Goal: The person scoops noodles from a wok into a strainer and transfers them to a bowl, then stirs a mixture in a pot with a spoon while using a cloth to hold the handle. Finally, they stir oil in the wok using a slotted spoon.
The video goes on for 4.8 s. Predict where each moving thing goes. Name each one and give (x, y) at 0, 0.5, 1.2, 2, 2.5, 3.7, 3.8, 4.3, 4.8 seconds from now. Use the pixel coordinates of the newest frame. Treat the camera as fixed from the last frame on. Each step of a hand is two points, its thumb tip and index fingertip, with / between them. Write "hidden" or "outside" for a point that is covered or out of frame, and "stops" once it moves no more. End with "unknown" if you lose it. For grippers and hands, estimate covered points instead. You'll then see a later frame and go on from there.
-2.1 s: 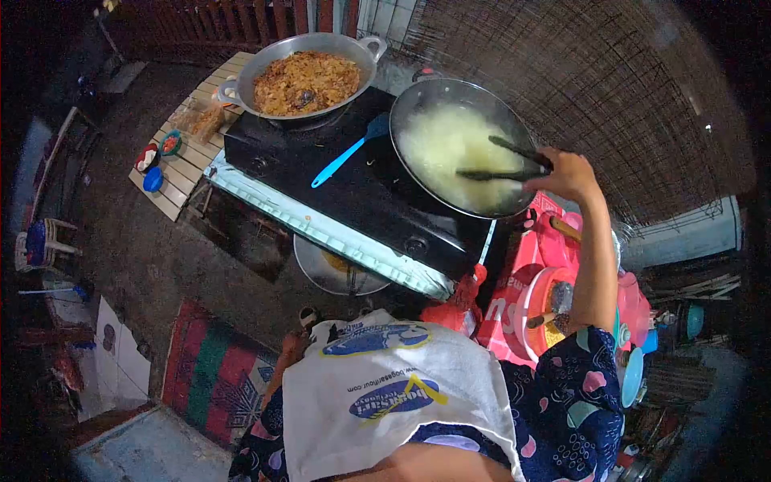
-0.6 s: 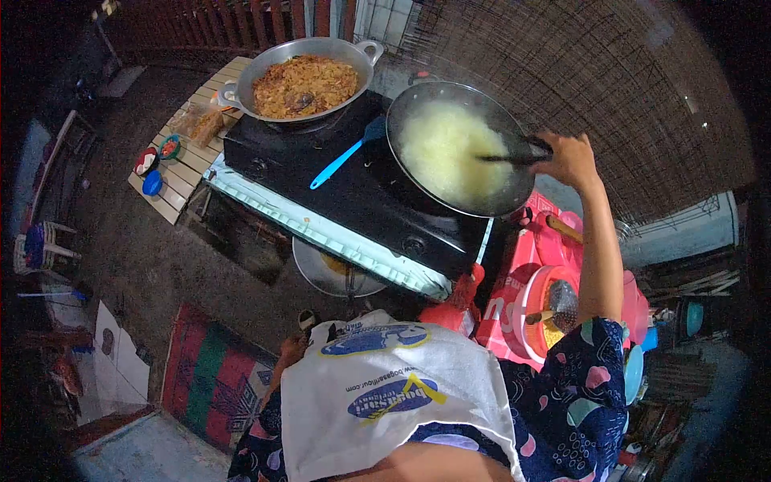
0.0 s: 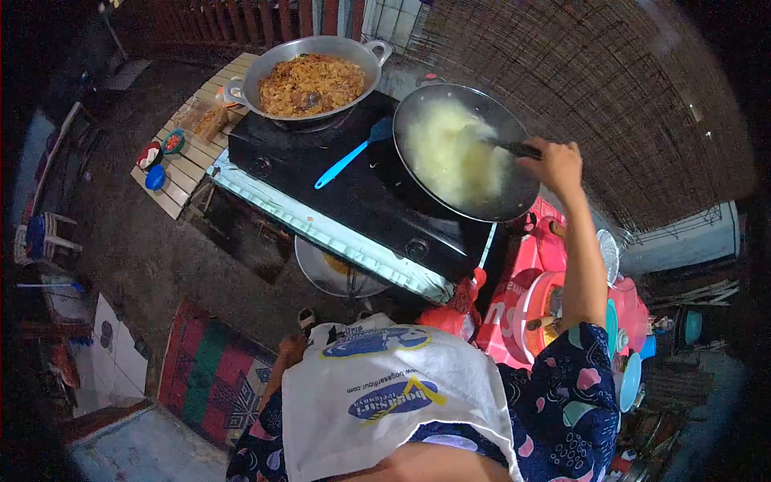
black kitchen tongs: (511, 147) (511, 169) (523, 147) (531, 123) (483, 143) (492, 165) (490, 160) (487, 156) (514, 156)
left hand: (302, 336)/(301, 340) (307, 340)/(301, 343) (302, 337)/(300, 337) (300, 340)/(298, 344) (303, 334)/(299, 333) (305, 347)/(299, 348) (303, 348)/(299, 349) (307, 341)/(304, 342) (300, 354)/(296, 354)
right hand: (522, 164)/(530, 146) (530, 190)/(538, 154) (536, 166)/(546, 141) (553, 146)/(555, 125) (500, 158)/(512, 132) (502, 179)/(517, 160) (503, 176)/(512, 157) (505, 171)/(519, 139) (527, 176)/(543, 154)

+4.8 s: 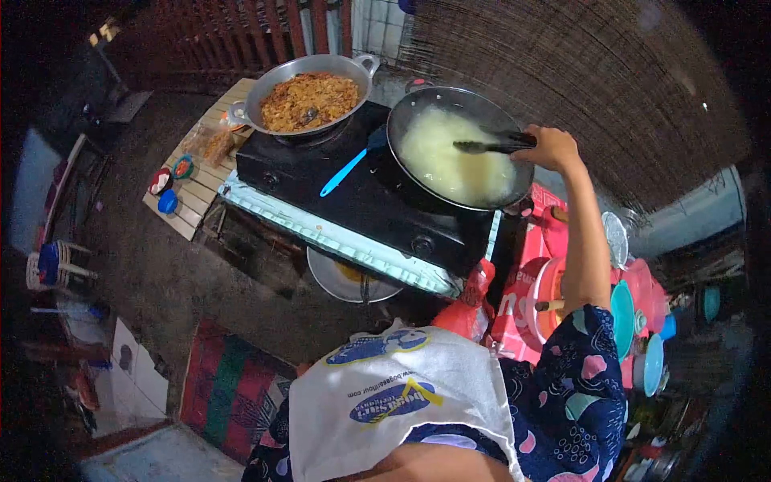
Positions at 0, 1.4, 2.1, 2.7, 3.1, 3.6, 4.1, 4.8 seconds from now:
black kitchen tongs: (500, 143) (565, 195) (595, 412) (603, 360) (604, 322) (605, 308) stops
teal colander nested in blue basin: (622, 318) (622, 318) (625, 327) (659, 358) (647, 315) (337, 318) (310, 326) (363, 241)
perforated metal skimmer with wooden handle: (551, 305) (551, 305) (551, 305) (551, 305) (557, 302) (565, 299) (572, 211) (523, 140)
left hand: (319, 362)/(315, 363) (443, 346)/(445, 343) (595, 337)/(589, 337) (621, 361)/(618, 359) (579, 344)/(582, 332) (255, 397)/(254, 369) (266, 369)/(266, 348) (305, 290)/(305, 285)
right hand: (515, 160)/(528, 138) (604, 265)/(591, 251) (596, 424)/(587, 422) (586, 380)/(588, 378) (608, 348)/(607, 344) (560, 289)/(547, 288) (550, 295)/(558, 283) (560, 193)/(557, 168)

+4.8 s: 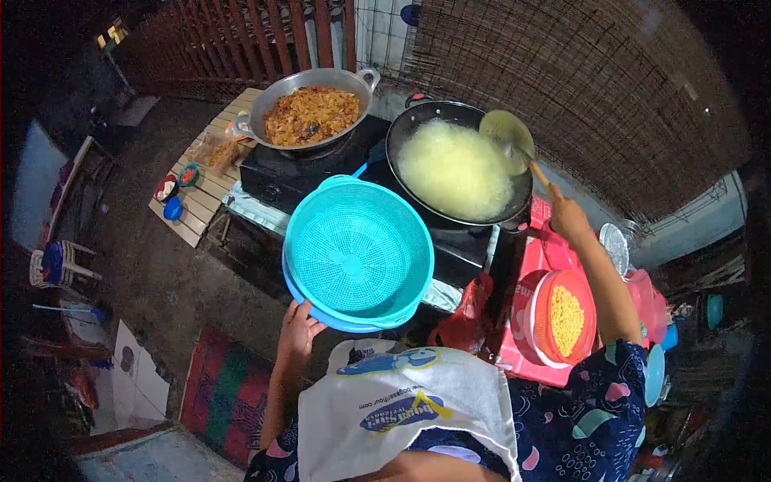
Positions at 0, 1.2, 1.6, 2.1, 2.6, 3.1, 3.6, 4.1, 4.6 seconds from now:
teal colander nested in blue basin: (358, 254) (348, 228) (343, 227) (340, 233) (335, 232) (332, 231) (332, 222) stops
perforated metal skimmer with wooden handle: (520, 154) (467, 186) (461, 178) (472, 184) (474, 186) (461, 207) (419, 247) (489, 137) (488, 152)
pale thin noodles: (454, 169) (439, 158) (436, 151) (449, 154) (452, 155) (429, 165) (381, 232) stops
left hand: (304, 299)/(305, 295) (299, 281)/(306, 279) (298, 278)/(306, 274) (304, 279)/(312, 272) (307, 279)/(312, 269) (307, 278)/(311, 267) (307, 270)/(310, 259) stops
right hand: (555, 206)/(552, 182) (484, 218)/(485, 210) (480, 219)/(480, 208) (492, 229)/(492, 216) (496, 231)/(496, 218) (486, 275)/(484, 251) (470, 327)/(466, 288) (534, 229)/(532, 192) (512, 202)/(513, 181)

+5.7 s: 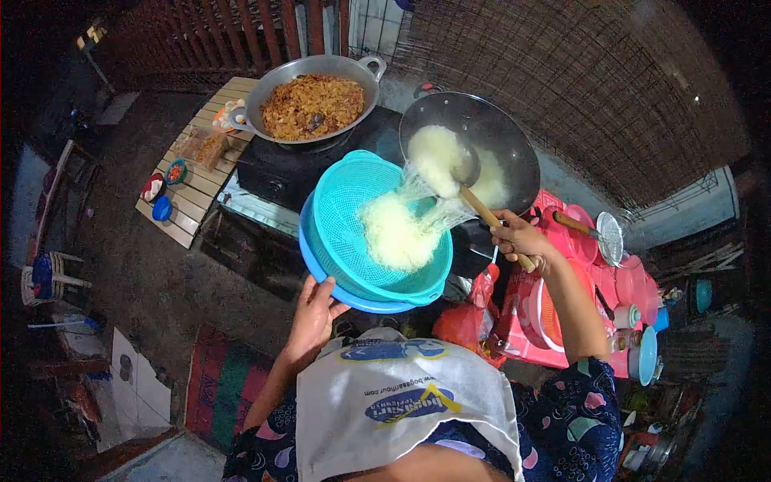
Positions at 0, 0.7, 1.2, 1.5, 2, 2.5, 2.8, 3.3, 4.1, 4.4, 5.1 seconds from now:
perforated metal skimmer with wooden handle: (464, 183) (469, 182) (473, 182) (456, 199) (472, 161) (529, 151) (519, 173) (489, 187) (467, 192) stops

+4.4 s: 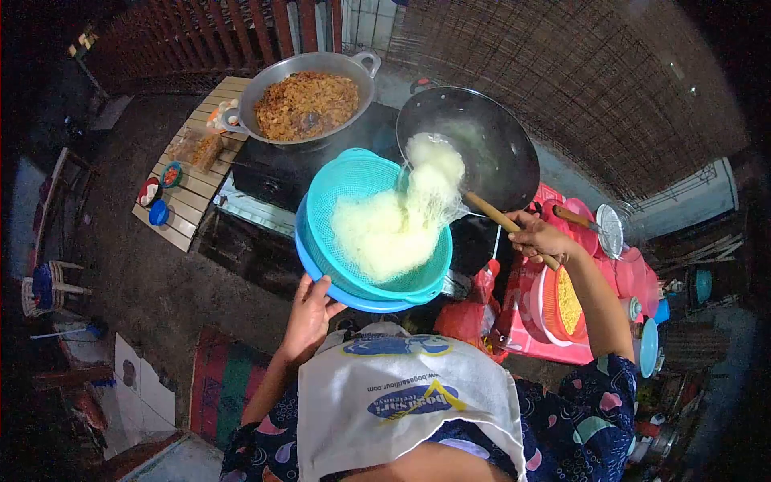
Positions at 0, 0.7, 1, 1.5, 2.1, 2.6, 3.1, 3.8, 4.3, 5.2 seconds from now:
perforated metal skimmer with wooden handle: (464, 192) (466, 191) (466, 193) (428, 215) (488, 161) (476, 155) (477, 145) (528, 167) (518, 172) (483, 167)
right hand: (512, 236)/(505, 223) (508, 244)/(503, 226) (509, 247)/(503, 228) (497, 299)/(493, 261) (549, 269)/(548, 232) (535, 258)/(536, 220) (550, 247)/(547, 208) (559, 217)/(552, 185) (553, 216)/(541, 191) (541, 212)/(532, 186)

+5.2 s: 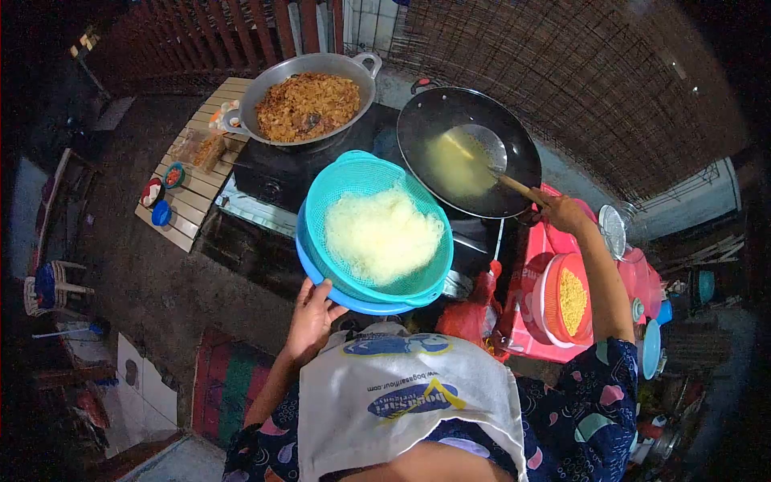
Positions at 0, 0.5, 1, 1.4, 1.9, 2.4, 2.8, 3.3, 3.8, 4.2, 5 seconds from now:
perforated metal skimmer with wooden handle: (485, 167) (470, 172) (464, 175) (466, 176) (467, 178) (445, 188) (490, 140) (521, 134) (523, 146) (519, 161) (498, 148)
right hand: (543, 214)/(535, 187) (535, 222)/(526, 197) (528, 229)/(519, 205) (527, 234)/(521, 209) (528, 237)/(522, 212) (544, 257)/(533, 226) (570, 223)/(561, 191) (573, 192)/(565, 163) (570, 197)/(562, 172) (563, 209)/(559, 184) (558, 188)/(547, 169)

